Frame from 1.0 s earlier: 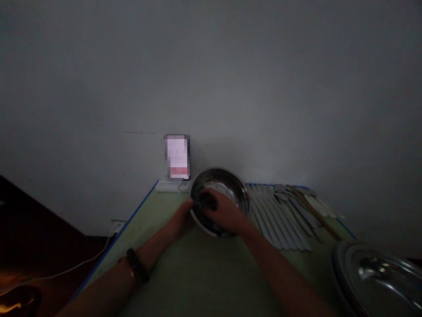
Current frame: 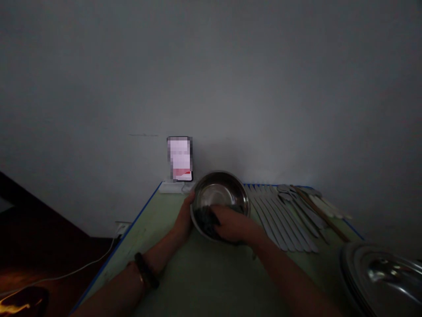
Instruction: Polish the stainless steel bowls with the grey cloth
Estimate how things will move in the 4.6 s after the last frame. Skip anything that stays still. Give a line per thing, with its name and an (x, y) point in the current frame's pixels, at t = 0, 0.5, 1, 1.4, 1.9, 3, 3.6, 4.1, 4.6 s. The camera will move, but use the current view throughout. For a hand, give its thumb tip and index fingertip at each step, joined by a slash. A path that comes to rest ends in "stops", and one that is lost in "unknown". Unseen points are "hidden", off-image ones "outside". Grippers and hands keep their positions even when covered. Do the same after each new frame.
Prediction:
round stainless steel bowl: (220, 205) (217, 199) (218, 199) (218, 199) (218, 199) (230, 202) (220, 201) (215, 198) (218, 205)
grey cloth: (208, 219) (217, 199) (218, 199) (218, 200) (217, 200) (222, 199) (200, 209) (201, 213) (232, 188)
left hand: (194, 189)/(206, 189) (194, 191)/(205, 189) (195, 192)/(205, 191) (195, 192)/(205, 192) (195, 191)/(206, 192) (208, 214)/(215, 196) (193, 191)/(209, 199) (190, 192)/(202, 193) (197, 197)/(206, 190)
right hand: (216, 221)/(207, 213) (220, 204)/(220, 195) (221, 204)/(221, 198) (220, 204)/(221, 197) (220, 205)/(220, 197) (229, 189)/(231, 184) (198, 211)/(197, 198) (200, 215)/(197, 205) (231, 193)/(223, 188)

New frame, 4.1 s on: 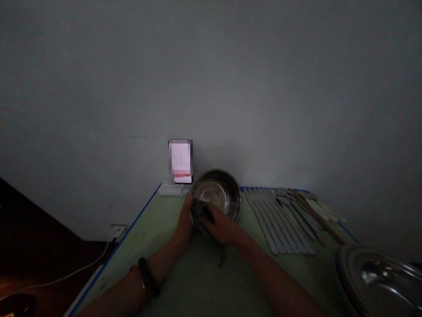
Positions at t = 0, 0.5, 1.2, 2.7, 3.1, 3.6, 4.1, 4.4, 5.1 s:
round stainless steel bowl: (216, 201) (218, 207) (214, 209) (219, 218) (222, 203) (234, 148) (227, 179) (226, 195) (231, 188)
grey cloth: (202, 215) (232, 191) (196, 218) (222, 183) (232, 167) (259, 157) (259, 156) (243, 162) (253, 162)
left hand: (191, 194)/(202, 195) (198, 200)/(206, 193) (189, 192)/(201, 196) (197, 196)/(206, 200) (217, 185)/(223, 167) (213, 144)/(206, 126) (209, 172)/(213, 146) (232, 175)/(237, 162) (219, 168)/(225, 162)
right hand: (201, 218)/(197, 207) (230, 196)/(223, 191) (192, 226)/(192, 215) (221, 187)/(221, 182) (239, 168)/(231, 164) (260, 150)/(261, 147) (250, 159)/(251, 154) (245, 166)/(241, 161) (252, 161)/(253, 160)

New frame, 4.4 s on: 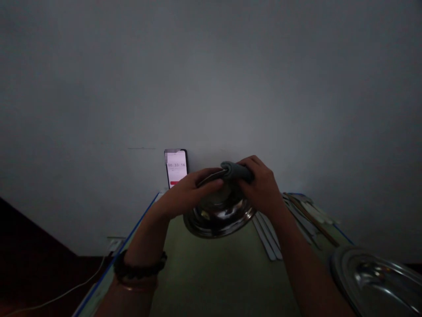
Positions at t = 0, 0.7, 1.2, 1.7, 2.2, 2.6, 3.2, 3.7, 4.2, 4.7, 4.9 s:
round stainless steel bowl: (220, 204) (225, 197) (216, 204) (208, 167) (218, 205) (224, 209) (215, 203) (215, 202) (217, 201) (215, 206) (216, 205)
grey cloth: (235, 171) (245, 170) (235, 170) (229, 178) (234, 178) (236, 181) (231, 192) (221, 205) (219, 214) (209, 229) (214, 227)
left hand: (224, 185)/(229, 172) (211, 180)/(218, 172) (214, 176)/(219, 179) (183, 156)/(193, 158) (216, 193)/(220, 192) (211, 188)/(218, 189) (197, 199)/(200, 194) (198, 198)/(199, 191) (198, 200)/(198, 191) (193, 200)/(195, 199) (197, 211)/(195, 197)
right hand: (237, 175)/(233, 170) (244, 170)/(245, 169) (233, 173)/(233, 167) (229, 175)/(232, 170) (234, 181)/(233, 177) (235, 181)/(240, 173) (232, 196)/(228, 193) (228, 203)/(224, 200) (218, 211)/(221, 207) (207, 222)/(208, 217) (212, 218)/(213, 216)

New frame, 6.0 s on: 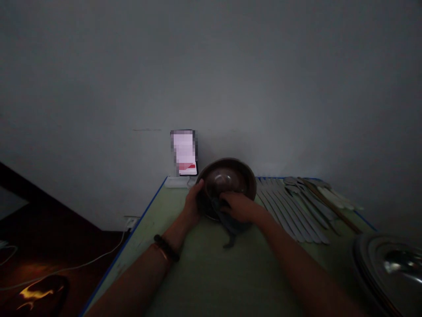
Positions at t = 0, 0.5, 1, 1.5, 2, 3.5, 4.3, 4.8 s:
round stainless steel bowl: (227, 190) (227, 191) (229, 190) (229, 193) (229, 193) (234, 202) (229, 195) (232, 195)
grey cloth: (226, 217) (231, 223) (209, 198) (221, 215) (218, 215) (215, 211) (212, 208) (211, 207)
left hand: (204, 179)/(211, 179) (200, 178)/(208, 178) (203, 179)/(211, 180) (201, 178)/(209, 178) (198, 179)/(206, 180) (201, 184)/(200, 184) (199, 178)/(207, 181) (200, 180)/(205, 182)
right hand: (221, 209)/(217, 204) (220, 216)/(215, 207) (206, 194)/(208, 184) (222, 213)/(212, 206) (221, 212)/(207, 206) (217, 206)/(207, 203) stops

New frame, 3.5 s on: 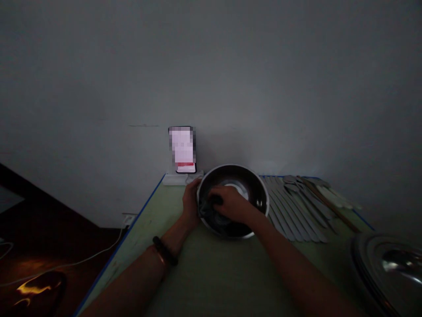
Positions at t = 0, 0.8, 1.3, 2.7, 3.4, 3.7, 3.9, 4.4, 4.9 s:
round stainless steel bowl: (233, 201) (228, 193) (231, 194) (234, 192) (231, 196) (235, 197) (231, 193) (227, 188) (225, 187)
grey cloth: (213, 210) (210, 207) (209, 206) (213, 194) (209, 199) (214, 195) (220, 189) (227, 205) (215, 210)
left hand: (199, 182)/(199, 182) (197, 177)/(206, 179) (199, 179)/(203, 180) (201, 180)/(209, 182) (199, 178)/(212, 180) (203, 177)/(208, 173) (203, 176)/(211, 174) (198, 178)/(209, 179) (196, 178)/(206, 177)
right hand: (215, 205)/(205, 201) (214, 204)/(205, 203) (215, 202)/(205, 200) (216, 188)/(209, 181) (214, 193)/(203, 189) (221, 189)/(208, 184) (231, 184)/(218, 174) (235, 204)/(229, 203) (214, 208)/(203, 203)

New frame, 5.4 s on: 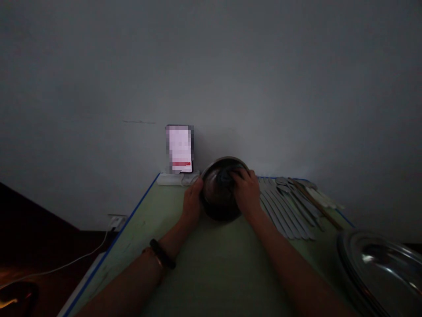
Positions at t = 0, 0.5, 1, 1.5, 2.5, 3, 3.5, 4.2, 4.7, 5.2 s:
grey cloth: (228, 180) (207, 194) (223, 201) (219, 176) (203, 193) (233, 188) (221, 206) (224, 202) (221, 205) (232, 192)
right hand: (236, 180)/(227, 172) (211, 187)/(203, 183) (224, 206)/(219, 204) (222, 176)/(220, 172) (203, 190)/(200, 184) (237, 191)/(232, 187) (224, 204)/(221, 199) (226, 201)/(224, 198) (224, 203)/(222, 199) (235, 195)/(231, 190)

